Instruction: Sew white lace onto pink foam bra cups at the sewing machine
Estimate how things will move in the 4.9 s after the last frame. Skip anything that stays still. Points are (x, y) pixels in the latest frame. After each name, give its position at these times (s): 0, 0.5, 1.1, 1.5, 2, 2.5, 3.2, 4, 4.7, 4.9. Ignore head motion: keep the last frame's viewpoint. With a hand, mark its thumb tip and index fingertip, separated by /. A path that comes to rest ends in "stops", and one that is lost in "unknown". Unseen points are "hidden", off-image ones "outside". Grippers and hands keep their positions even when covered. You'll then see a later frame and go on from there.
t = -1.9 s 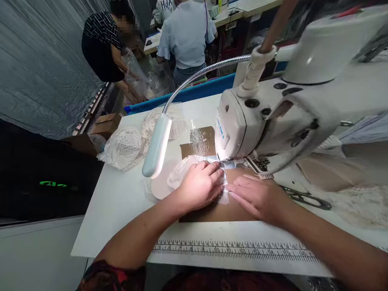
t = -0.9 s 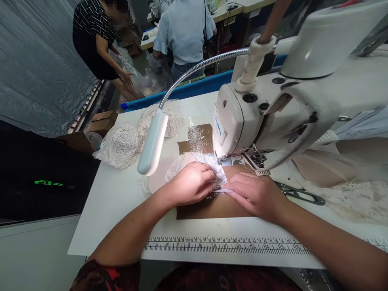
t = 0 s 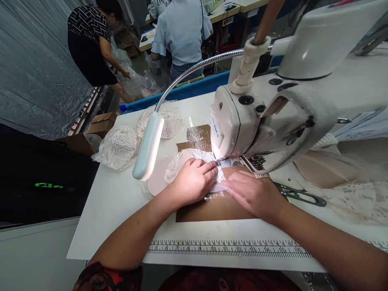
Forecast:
pink foam bra cup with white lace: (189, 164) (188, 160) (189, 154) (180, 159) (218, 219) (215, 214) (209, 221) (208, 223) (217, 232) (213, 234)
dark metal thread snips: (301, 195) (301, 195) (301, 195) (288, 192) (276, 189) (262, 187) (231, 181) (229, 186) (230, 193) (233, 198)
left hand: (214, 179)/(218, 170) (208, 176)/(215, 172) (208, 172)/(209, 162) (193, 167)/(196, 167) (210, 208)/(211, 183) (218, 190)/(214, 181) (213, 193)/(214, 191) (214, 197)/(216, 193) (205, 209)/(211, 196) (195, 201)/(204, 183)
right hand: (228, 185)/(224, 186) (227, 186)/(220, 181) (222, 182)/(215, 173) (242, 189)/(232, 180) (291, 195)/(273, 190) (266, 194)/(259, 191) (219, 180)/(230, 188) (225, 192)/(219, 187) (221, 197)/(222, 198) (224, 203)/(224, 200)

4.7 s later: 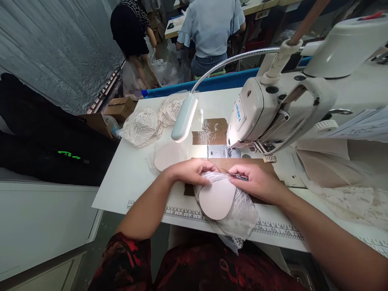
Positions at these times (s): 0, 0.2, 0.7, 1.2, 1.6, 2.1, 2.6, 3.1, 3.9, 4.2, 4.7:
pink foam bra cup with white lace: (222, 202) (218, 203) (227, 205) (235, 209) (265, 220) stops
pink foam bra cup with white lace: (167, 156) (167, 156) (167, 156) (183, 162) (201, 181) (212, 193) (211, 184) (214, 197) (214, 200) (213, 200) (221, 198)
dark metal thread snips: (238, 175) (240, 180) (239, 179) (223, 188) (243, 172) (238, 172) (240, 173) (243, 170) (239, 178) (239, 178) (243, 172)
left hand: (213, 185)/(220, 177) (206, 177)/(215, 166) (211, 183)/(208, 177) (189, 154)/(184, 141) (211, 163)/(208, 162) (219, 175)/(220, 167) (208, 168)/(210, 161) (228, 180)/(223, 178) (232, 186)/(227, 185) (230, 185)/(227, 184) (209, 187)/(211, 181)
right hand: (229, 178)/(229, 180) (231, 183)/(231, 183) (227, 178)/(223, 180) (234, 192)/(222, 190) (229, 174)/(227, 171) (225, 175)/(226, 175) (229, 176)/(225, 177) (231, 173)/(225, 168) (229, 180)/(225, 180) (229, 179)/(226, 181) (229, 176)/(232, 182)

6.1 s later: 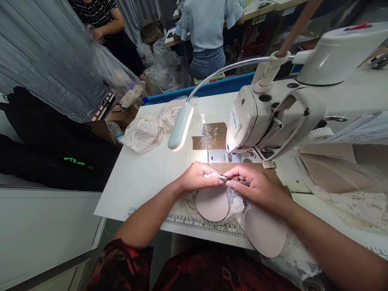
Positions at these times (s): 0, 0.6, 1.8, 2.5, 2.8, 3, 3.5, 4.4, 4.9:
pink foam bra cup with white lace: (213, 202) (215, 206) (217, 207) (224, 185) (230, 184) (228, 183) (221, 174) (213, 161) (212, 155)
dark metal thread snips: (236, 180) (233, 180) (234, 178) (246, 176) (245, 174) (242, 176) (240, 178) (235, 175) (257, 178)
left hand: (225, 183)/(226, 181) (227, 185)/(220, 184) (226, 184)/(222, 187) (216, 161)/(218, 155) (234, 185)/(229, 170) (224, 181)/(229, 166) (215, 173)/(227, 160) (221, 168)/(227, 160) (221, 168)/(226, 154)
right hand: (227, 181)/(223, 180) (225, 183)/(223, 177) (227, 183)/(225, 178) (245, 177)/(234, 167) (244, 174)/(238, 174) (246, 176)/(236, 172) (246, 176)/(236, 173) (239, 175)/(228, 164) (246, 182)/(244, 175)

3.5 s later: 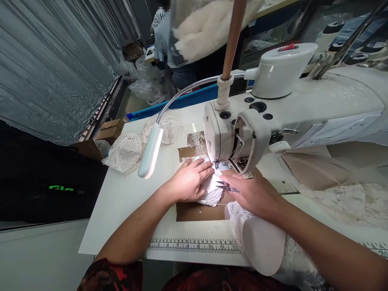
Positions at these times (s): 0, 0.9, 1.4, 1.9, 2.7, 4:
pink foam bra cup with white lace: (264, 244) (264, 244) (264, 244) (207, 197) (131, 134) hidden
pink foam bra cup with white lace: (209, 186) (200, 172) (198, 167) (192, 173) (116, 153) hidden
dark metal thread snips: (229, 187) (224, 184) (244, 186) hidden hidden (344, 204)
left hand: (203, 186)/(214, 170) (209, 180)/(214, 170) (209, 179)/(211, 163) (197, 177)/(198, 167) (118, 152)/(117, 145) (340, 183)/(296, 157)
right hand: (234, 185)/(224, 182) (227, 183)/(215, 173) (234, 191)/(232, 184) unknown

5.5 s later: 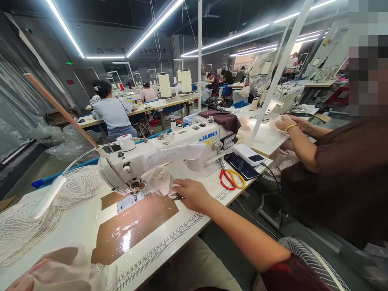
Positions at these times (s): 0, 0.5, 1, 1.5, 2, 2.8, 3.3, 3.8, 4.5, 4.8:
dark metal thread snips: (177, 196) (174, 174) (130, 225) (109, 244) (149, 218) (178, 198) stops
pink foam bra cup with white lace: hidden hidden (83, 276) outside outside (77, 253) outside (140, 233) outside (113, 279)
pink foam bra cup with white lace: hidden hidden hidden (78, 264) outside stops
right hand: (181, 197)/(173, 191) (173, 179)/(173, 173) (128, 228)/(123, 227) (90, 258)/(94, 255) (139, 224)/(138, 218) (91, 249)/(101, 228) (93, 282)/(101, 273) (129, 277)/(130, 265) outside (108, 290)/(106, 288)

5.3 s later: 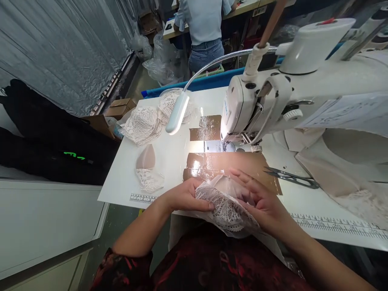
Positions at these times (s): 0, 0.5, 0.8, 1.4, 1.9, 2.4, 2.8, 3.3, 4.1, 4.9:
pink foam bra cup with white lace: (226, 204) (221, 201) (216, 187) (210, 205) (208, 202) (212, 207) (214, 208) (217, 211) (209, 157) (207, 154)
left hand: (217, 210)/(216, 207) (199, 195)/(208, 187) (213, 197)/(221, 179) (199, 220)/(200, 185) (212, 206)/(209, 196) (211, 196)/(210, 202) (214, 199)/(210, 203) (217, 182)/(209, 185) (231, 173)/(223, 177) (219, 156)/(225, 152)
right hand: (234, 200)/(226, 173) (240, 187)/(233, 192) (225, 190)/(229, 199) (218, 203)/(221, 204) (215, 192)/(219, 199) (214, 193)/(218, 199) (215, 193)/(217, 201) (225, 184)/(227, 188) (237, 166)/(229, 169) (236, 161)/(224, 156)

